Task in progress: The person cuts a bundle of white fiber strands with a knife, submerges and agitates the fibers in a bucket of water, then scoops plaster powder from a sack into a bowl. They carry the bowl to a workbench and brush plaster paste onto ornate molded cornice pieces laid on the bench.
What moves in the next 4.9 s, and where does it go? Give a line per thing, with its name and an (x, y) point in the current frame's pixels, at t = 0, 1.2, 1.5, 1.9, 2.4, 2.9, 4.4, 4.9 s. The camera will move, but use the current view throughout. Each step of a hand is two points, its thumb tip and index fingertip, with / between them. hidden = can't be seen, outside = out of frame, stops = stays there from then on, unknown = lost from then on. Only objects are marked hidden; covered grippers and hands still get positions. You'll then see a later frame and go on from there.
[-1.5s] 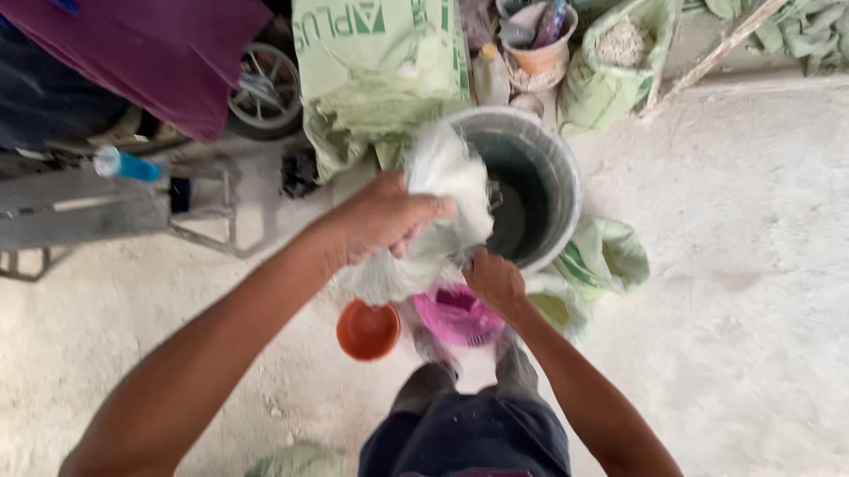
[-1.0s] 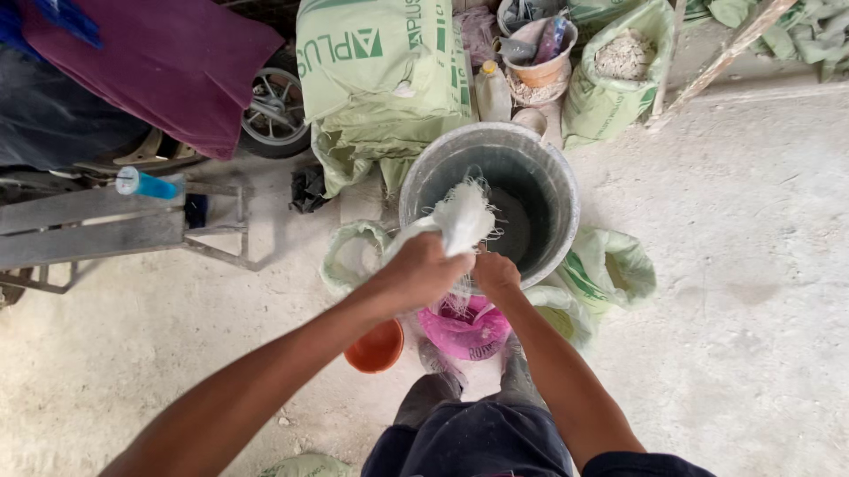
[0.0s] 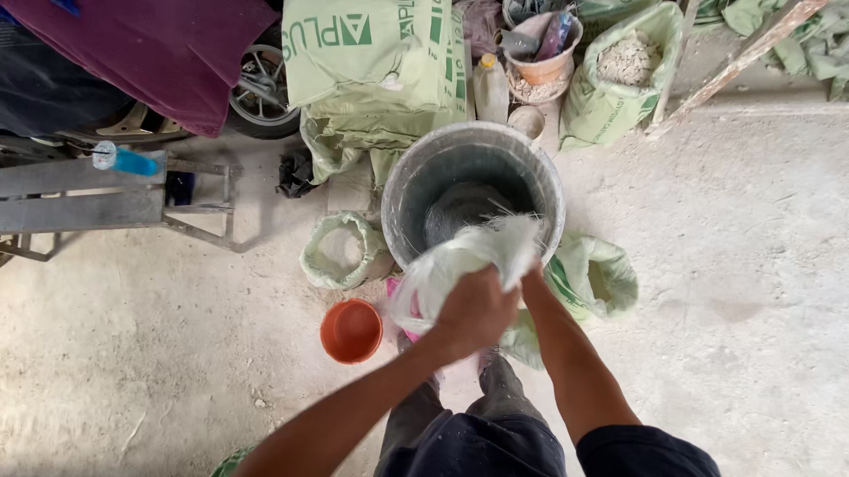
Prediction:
bundle of white fiber strands: (467, 262) (472, 217) (465, 243) (438, 233) (466, 197) (465, 225) (432, 267) (429, 256)
knife: hidden hidden hidden (568, 338) (545, 272) (486, 222) (366, 153) (358, 161)
left hand: (520, 289)/(502, 290) (468, 230)/(463, 243) (462, 257)/(446, 265) (447, 223)/(419, 238) (475, 199)/(440, 203) (402, 308)/(431, 251) (442, 221)/(438, 193) (433, 204)/(436, 202)
right hand: (490, 244)/(491, 236) (453, 239)/(458, 237) (471, 253)/(474, 249) (551, 332)/(556, 337) (557, 304)/(504, 266) (515, 241)/(455, 146) (412, 188)/(381, 161) (434, 192)/(392, 138)

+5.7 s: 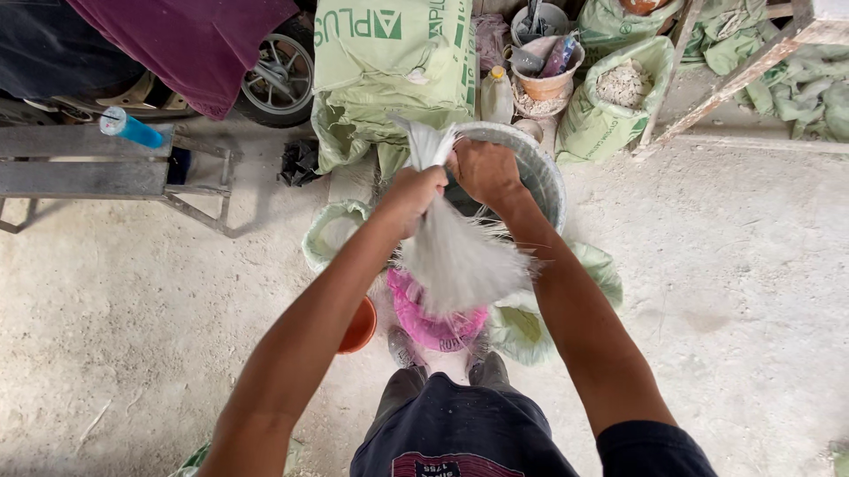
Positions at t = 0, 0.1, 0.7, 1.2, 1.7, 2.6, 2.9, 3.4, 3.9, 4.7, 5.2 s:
bundle of white fiber strands: (448, 232) (436, 253) (399, 180) (423, 186) (445, 192) (420, 291) (422, 253) (422, 204) (456, 250) (428, 222) (418, 238)
knife: (444, 148) (433, 140) (342, 68) hidden hidden (547, 312) (539, 300) (506, 237) (473, 247) (414, 100) (433, 137)
left hand: (444, 184)/(442, 197) (435, 202)/(431, 216) (416, 193)/(402, 154) (328, 133)/(416, 101) (458, 250)/(486, 209) (436, 273)/(423, 289) (434, 220)/(433, 235) (450, 211)/(438, 219) (442, 292)/(432, 288) (468, 175)/(466, 139) (434, 174)/(430, 182)
right hand: (466, 154)/(478, 147) (510, 120)/(522, 127) (357, 148)/(362, 82) unknown

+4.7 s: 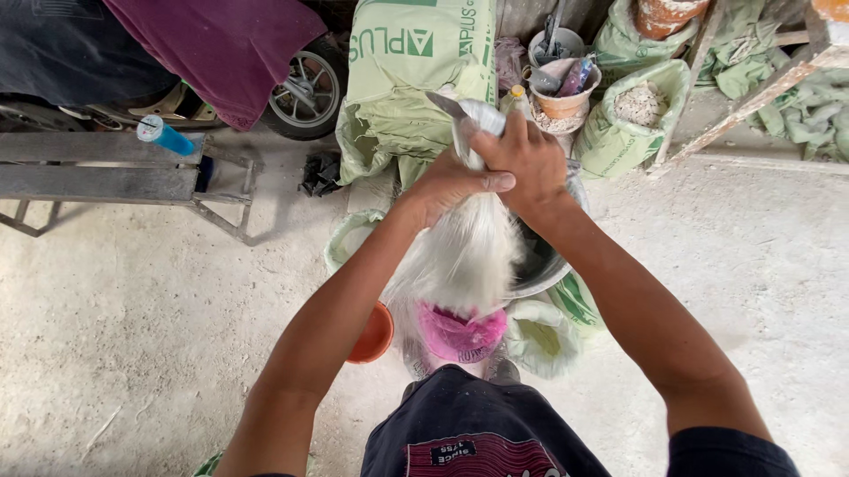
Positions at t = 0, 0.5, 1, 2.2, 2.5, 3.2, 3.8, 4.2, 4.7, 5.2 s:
bundle of white fiber strands: (462, 225) (449, 242) (445, 245) (377, 176) (405, 141) (517, 128) (400, 298) (444, 198) (422, 117) (426, 119)
knife: (454, 110) (469, 144) hidden (376, 78) hidden hidden (559, 259) (484, 270) (349, 59) outside
left hand: (502, 181)/(499, 148) (467, 180)/(462, 188) (444, 187)/(446, 202) (422, 166)/(396, 151) (358, 142)/(361, 119) (451, 279)/(458, 280) (431, 282)/(420, 282) (445, 209)/(433, 211) (376, 139)/(424, 157) (462, 116)/(458, 120)
right hand: (486, 150)/(468, 125) (480, 161)/(478, 119) (449, 175)/(449, 158) (369, 153)/(396, 90) (355, 56)/(362, 24) (545, 19)/outside (549, 269)/(567, 273) (503, 280)/(465, 247) (412, 117)/(382, 65) (424, 43)/(378, 4)

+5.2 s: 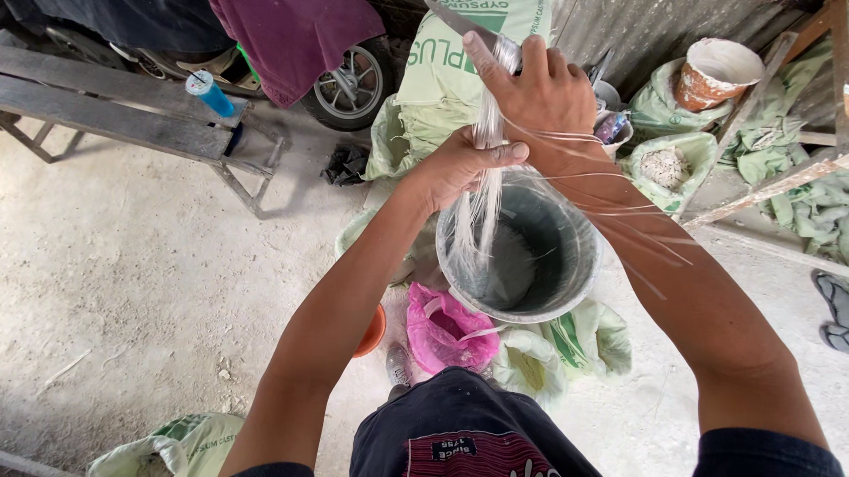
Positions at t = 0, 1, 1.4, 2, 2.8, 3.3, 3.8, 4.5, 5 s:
bundle of white fiber strands: (487, 146) (405, 199) (397, 197) (381, 146) (417, 177) (419, 229) (413, 284) (455, 274) (424, 291)
knife: (458, 24) (370, 94) (355, 101) (354, 86) (410, 116) (456, 260) (409, 235) (414, 270) (404, 234)
left hand: (520, 150)/(513, 153) (406, 176)/(414, 179) (397, 184)/(405, 185) (387, 188)/(382, 180) (408, 208)/(416, 215) (408, 258)/(410, 267) (414, 249)/(432, 276) (411, 287)/(429, 281) (443, 301)/(443, 295)
right hand: (502, 80)/(476, 39) (414, 141)/(370, 107) (405, 162)/(356, 115) (401, 131)/(361, 87) (443, 166)/(432, 111) (470, 275)/(440, 231) (444, 282)/(428, 237) (444, 287)/(425, 251) (436, 286)/(420, 234)

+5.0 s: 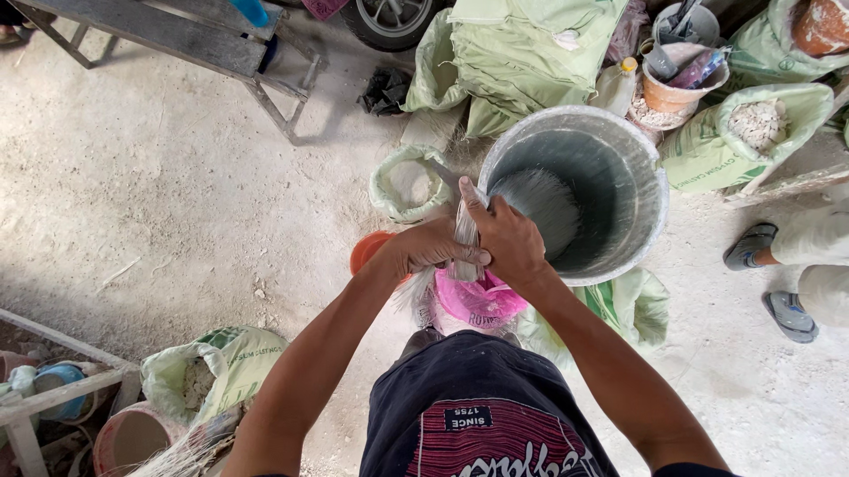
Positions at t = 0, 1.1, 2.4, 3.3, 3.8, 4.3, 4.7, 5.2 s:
bundle of white fiber strands: (462, 241) (570, 223) (521, 205) (521, 205) (558, 203) (556, 211) (547, 210) (548, 202)
knife: (448, 178) (593, 169) (488, 289) hidden hidden hidden hidden hidden
left hand: (484, 258)/(484, 251) (546, 246)/(513, 187) (454, 292)/(435, 274) (484, 249)/(461, 234) (485, 235)/(465, 217) (488, 235)/(462, 217) (491, 202)/(454, 189) (486, 206)/(453, 192)
right hand: (478, 240)/(468, 180) (572, 199)/(579, 209) (520, 296)/(524, 292) (489, 197)/(492, 195) (556, 217)/(586, 202) (556, 221)/(585, 197) (564, 230)/(585, 211) (566, 218)/(591, 201)

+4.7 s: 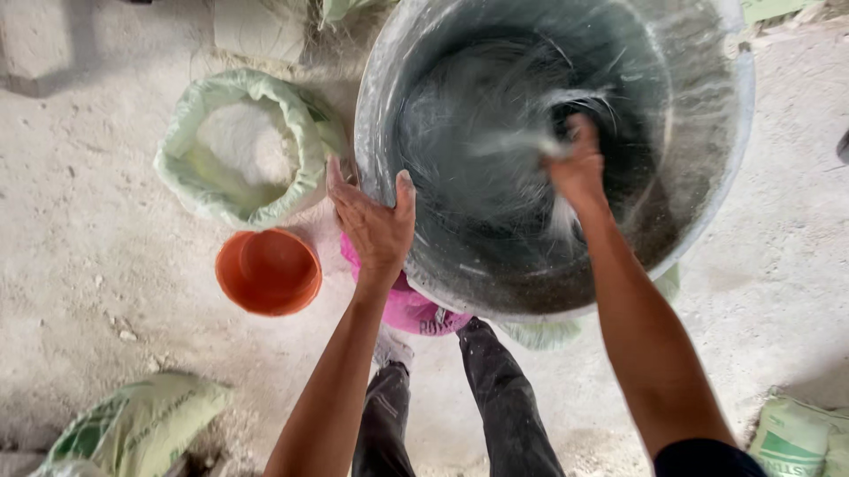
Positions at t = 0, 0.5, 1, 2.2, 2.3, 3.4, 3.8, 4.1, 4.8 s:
bundle of white fiber strands: (511, 146) (511, 131) (513, 126) (531, 129) (550, 97) (489, 152) (487, 139) (472, 135) (469, 150)
left hand: (405, 168)/(326, 156) (397, 178)/(326, 164) (391, 184)/(325, 168) (386, 195)/(359, 179) (385, 189)/(357, 174) (385, 184)/(351, 162) (386, 177)/(349, 163) (385, 183)/(347, 177) (373, 214)/(338, 203)
right hand: (540, 158)/(570, 114) (541, 138)/(580, 95) (527, 154)/(536, 112) (595, 83)/(603, 89) (586, 92)/(612, 75) (510, 173)/(526, 136) (527, 157)/(552, 119) (513, 130)/(516, 110) (413, 198)/(422, 187)

